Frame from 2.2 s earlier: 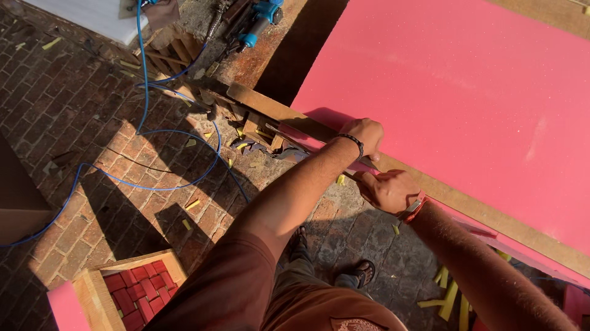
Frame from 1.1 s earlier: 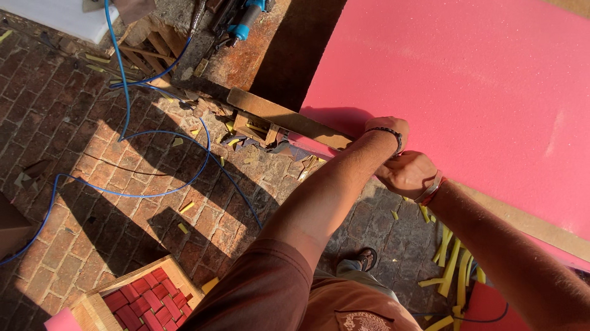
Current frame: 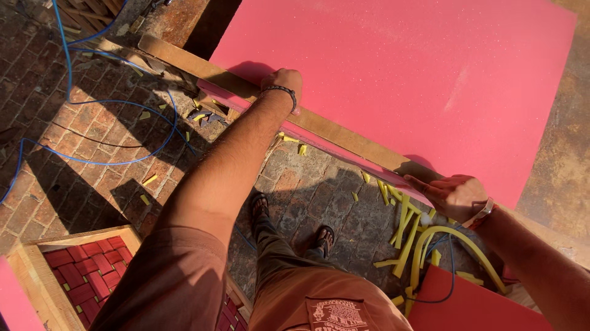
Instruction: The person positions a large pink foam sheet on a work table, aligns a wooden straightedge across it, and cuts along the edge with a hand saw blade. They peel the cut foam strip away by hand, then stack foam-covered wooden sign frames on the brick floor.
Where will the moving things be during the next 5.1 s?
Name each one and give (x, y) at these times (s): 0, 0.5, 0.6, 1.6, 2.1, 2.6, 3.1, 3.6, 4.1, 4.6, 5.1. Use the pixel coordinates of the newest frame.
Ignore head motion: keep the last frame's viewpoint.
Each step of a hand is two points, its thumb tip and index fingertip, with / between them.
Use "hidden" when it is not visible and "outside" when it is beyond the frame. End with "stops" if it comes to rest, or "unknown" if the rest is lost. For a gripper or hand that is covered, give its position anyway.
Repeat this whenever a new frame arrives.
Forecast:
long wooden straightedge: (355, 144) (389, 163) (389, 163) (381, 158) (398, 164) (399, 175) (371, 246) outside outside outside outside
metal hand saw blade: (373, 163) (367, 167) (372, 172) (512, 232) (570, 265) (510, 154) (469, 146) (312, 141) (138, 225) (153, 248) (215, 174)
left hand: (294, 111)/(286, 90) (352, 148)/(340, 138) (351, 147)/(338, 139) (338, 138)/(314, 130) (337, 151)/(356, 127) (343, 156)/(356, 139) (312, 215)/(316, 203) (199, 302)/(178, 287) outside outside (149, 322)/(145, 317)
right hand: (421, 186)/(397, 170) (421, 191)/(402, 178) (419, 195)/(402, 180) (580, 268)/(558, 250) outside (513, 223)/(513, 220) (499, 198)/(498, 195) (360, 187)/(359, 186) (207, 246)/(203, 242) (205, 268)/(202, 264) (256, 240)/(256, 225)

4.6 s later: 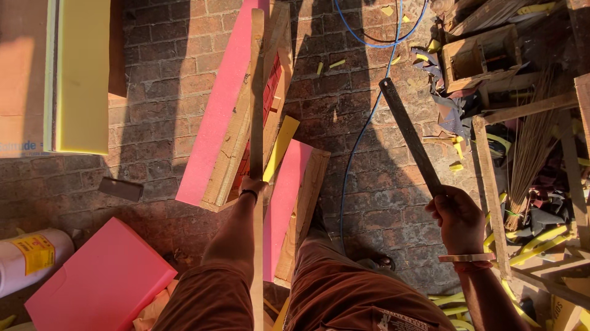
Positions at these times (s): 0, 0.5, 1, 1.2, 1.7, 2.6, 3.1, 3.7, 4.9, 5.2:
long wooden straightedge: (257, 179) (249, 163) (218, 143) stops
metal hand saw blade: (411, 138) outside outside outside outside outside outside outside outside outside
left hand: (269, 183)/(253, 178) (292, 166)/(286, 157) (483, 168)/(480, 159) (524, 148)/(518, 142) outside (566, 93)/(562, 94) outside outside outside outside
right hand: (437, 197)/(432, 190) (544, 238)/(557, 228) outside outside outside outside outside outside outside outside

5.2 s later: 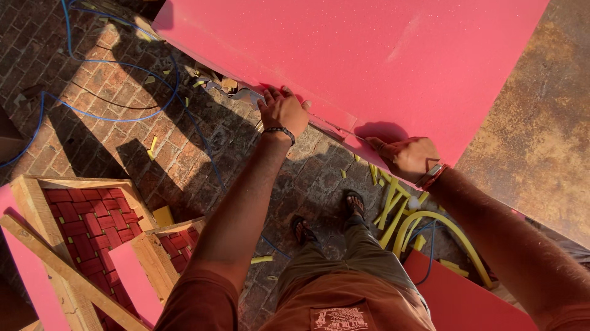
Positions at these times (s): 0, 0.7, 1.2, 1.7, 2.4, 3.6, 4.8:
metal hand saw blade: (339, 128) (336, 118) (340, 123) (368, 143) (441, 186) (267, 70) (180, 20)
long pink foam strip: hidden (306, 118) (299, 110) (300, 109) (300, 109) (300, 109) (299, 100)
left hand: (305, 103)/(282, 88) (338, 129)/(334, 136) (339, 132)/(339, 132) (331, 144)/(331, 143) (334, 131)/(330, 106) (223, 137)/(220, 130) (187, 43)/(193, 53)
right hand: (385, 151)/(369, 137) (372, 133)/(363, 110) (381, 136)/(368, 126) (402, 166)/(386, 149) (490, 218)/(474, 198) (313, 122)/(318, 109) (208, 23)/(202, 20)

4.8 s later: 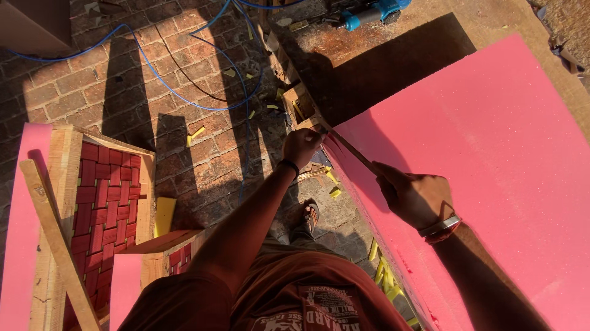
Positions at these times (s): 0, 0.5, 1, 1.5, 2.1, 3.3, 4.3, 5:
metal hand saw blade: (352, 150) (337, 147) (336, 147) (352, 160) (351, 173) (372, 207) (397, 250) (418, 281)
long pink foam strip: (392, 248) (392, 246) (387, 248) (394, 260) (394, 255) (400, 256) (391, 247) (399, 263)
left hand: (323, 135)/(320, 142) (324, 146)/(323, 150) (324, 149)/(323, 152) (320, 152)/(319, 155) (312, 157)/(311, 160) (291, 145)/(287, 143) (345, 199)/(342, 206) (336, 197)/(334, 205)
right hand: (379, 176)/(374, 165) (366, 163)/(356, 156) (365, 159)/(353, 154) (376, 172)/(369, 172) (374, 189)/(370, 188) (398, 227)/(400, 229) (425, 267)/(416, 265) (447, 304)/(433, 289)

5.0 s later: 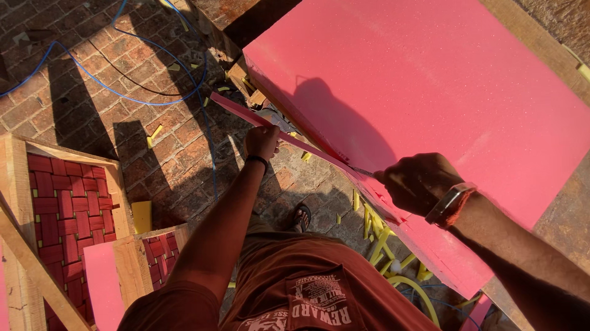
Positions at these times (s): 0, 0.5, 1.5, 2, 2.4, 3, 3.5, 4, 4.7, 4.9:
metal hand saw blade: (361, 172) (358, 180) (391, 204) (387, 209) (395, 217) (429, 253) (434, 265) (425, 264) (450, 296) (424, 264)
long pink foam strip: (355, 177) (343, 175) (342, 176) (343, 185) (342, 191) (340, 194) (337, 170) (336, 170) (334, 169) (330, 166)
left hand: (277, 128)/(279, 138) (269, 132)/(271, 141) (343, 174)/(341, 186) (336, 183)/(334, 195) (331, 187)/(331, 198) (323, 184)/(323, 194) (337, 158)/(337, 172) (338, 154)/(333, 165) (335, 155)/(328, 161) (332, 153)/(324, 162)
right hand: (389, 180)/(378, 176) (389, 196)/(382, 192) (430, 222)/(416, 209) (421, 227)/(423, 227) (427, 238)/(420, 230) (475, 291)/(455, 265) (462, 322)/(458, 280) (469, 299)/(448, 278) outside/(474, 307) (475, 316)/(456, 290)

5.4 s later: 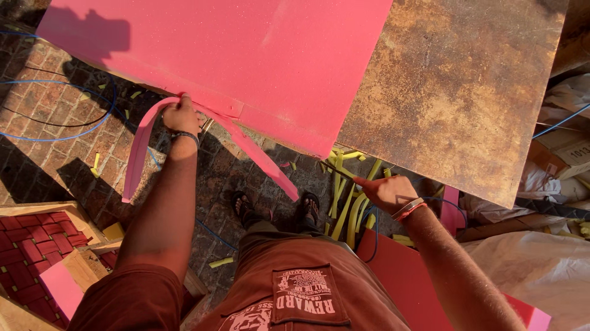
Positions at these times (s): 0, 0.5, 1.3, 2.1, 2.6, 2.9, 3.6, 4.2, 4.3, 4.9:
metal hand saw blade: (336, 169) (309, 173) (376, 264) (402, 235) (537, 235) (396, 172) (337, 167) (281, 122) (278, 120) (378, 141)
long pink foam strip: (194, 106) (200, 134) (306, 193) (377, 210) (491, 217) (396, 227) stops
tiny pink foam scrap: hidden hidden hidden hidden hidden hidden (270, 127) (208, 145) (209, 150) (197, 51)
left hand: (187, 89)/(193, 105) (186, 137)/(187, 138) (284, 206)/(278, 195) (350, 266)/(371, 248) (329, 225)/(335, 215) (271, 170)/(276, 167) (268, 131)/(270, 134) (215, 139)/(214, 156) (212, 141)/(215, 154) (232, 117)/(225, 94)
right hand: (371, 192)/(358, 175) (332, 196)/(335, 191) (341, 285)/(344, 281) (370, 261)/(368, 257) (467, 254)/(485, 250) (392, 213)/(378, 214) (311, 211)/(312, 205) (267, 179)/(267, 175) (264, 175)/(264, 173) (336, 184)/(336, 179)

